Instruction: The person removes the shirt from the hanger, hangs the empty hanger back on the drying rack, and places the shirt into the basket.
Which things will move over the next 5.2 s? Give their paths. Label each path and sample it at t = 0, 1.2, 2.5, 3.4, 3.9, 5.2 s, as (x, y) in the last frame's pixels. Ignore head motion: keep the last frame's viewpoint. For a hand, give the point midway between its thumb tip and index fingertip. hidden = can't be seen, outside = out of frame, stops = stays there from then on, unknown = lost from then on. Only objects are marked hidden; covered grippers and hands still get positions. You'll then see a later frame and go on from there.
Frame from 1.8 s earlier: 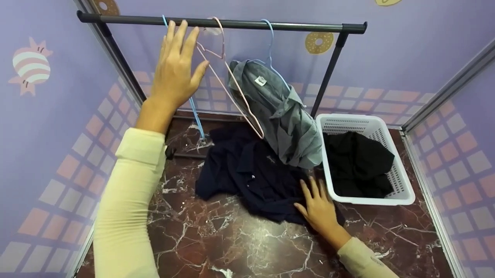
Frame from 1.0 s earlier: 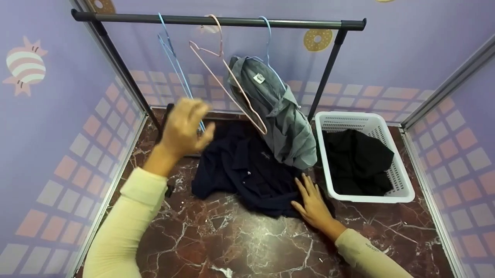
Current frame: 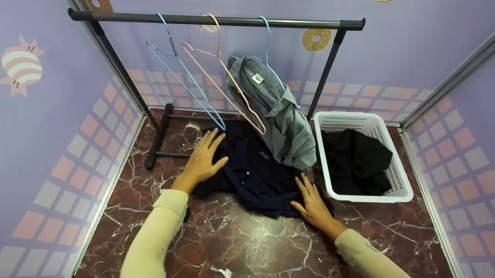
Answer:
navy blue polo shirt: (254, 172) (259, 174) (258, 185) (262, 195) (269, 193) (362, 169)
left hand: (223, 143) (242, 137) (258, 165) (266, 172) (270, 172) (351, 153)
right hand: (290, 187) (291, 186) (286, 172) (274, 176) (281, 175) (379, 158)

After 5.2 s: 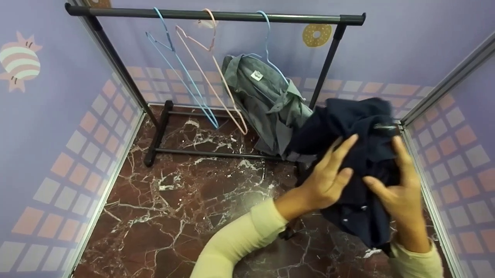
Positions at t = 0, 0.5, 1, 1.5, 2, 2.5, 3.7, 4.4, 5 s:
navy blue polo shirt: (360, 166) (423, 141) (389, 138) (360, 154) (355, 153) (360, 153) (358, 153) (360, 153) (354, 152)
left hand: (349, 150) (412, 120) (383, 110) (355, 129) (344, 142) (332, 160) (247, 159) (247, 156) (246, 154)
right hand: (377, 154) (447, 128) (406, 120) (368, 134) (360, 139) (331, 147) (322, 149) (326, 149) (349, 147)

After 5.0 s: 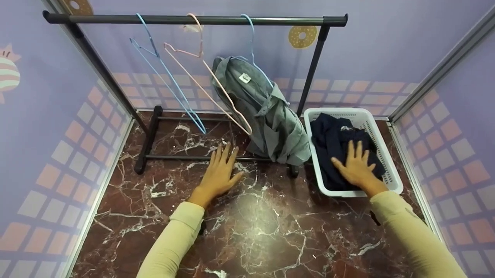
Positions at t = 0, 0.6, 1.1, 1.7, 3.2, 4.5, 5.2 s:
left hand: (237, 156) (234, 156) (235, 153) (238, 157) (239, 157) (236, 102) (229, 95)
right hand: (340, 146) (333, 153) (330, 128) (312, 139) (327, 128) (276, 87) (279, 93)

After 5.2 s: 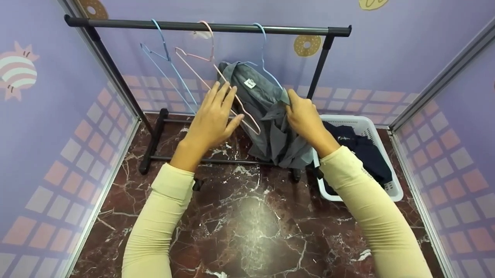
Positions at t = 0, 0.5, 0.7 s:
light blue wire hanger: (263, 73) (275, 73) (278, 77)
left hand: (237, 98) (237, 87) (236, 82)
right hand: (284, 99) (296, 102) (301, 107)

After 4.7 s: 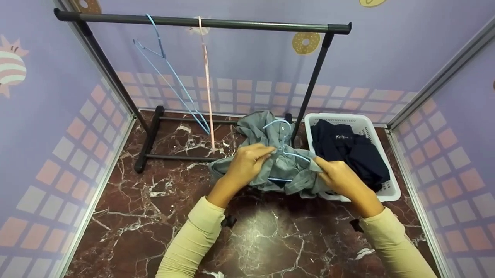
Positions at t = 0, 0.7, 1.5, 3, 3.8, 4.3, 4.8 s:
grey-green button shirt: (272, 162) (271, 160) (273, 156) (268, 155) (263, 154) (259, 154) (254, 158)
light blue wire hanger: (281, 156) (276, 153) (262, 143) (249, 136) (249, 133) (242, 131) (249, 129)
left hand: (270, 148) (266, 143) (251, 134) (237, 124) (236, 121) (230, 118) (238, 117)
right hand: (311, 162) (307, 157) (324, 150) (315, 154) (314, 151) (312, 153) (298, 160)

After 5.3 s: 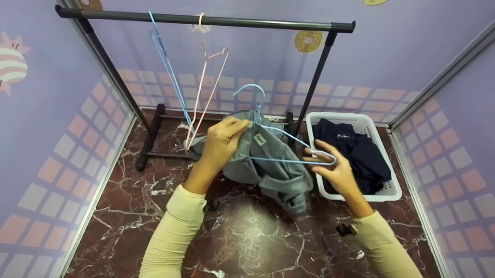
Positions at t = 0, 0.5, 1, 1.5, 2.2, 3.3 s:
grey-green button shirt: (258, 161) (261, 164) (260, 164) (259, 168) (252, 169) (252, 174)
light blue wire hanger: (258, 134) (271, 136) (274, 137) (285, 141) (323, 134) (318, 119)
left hand: (248, 122) (260, 124) (262, 124) (255, 132) (245, 136) (246, 129)
right hand: (311, 151) (304, 158) (304, 159) (318, 157) (358, 158) (345, 148)

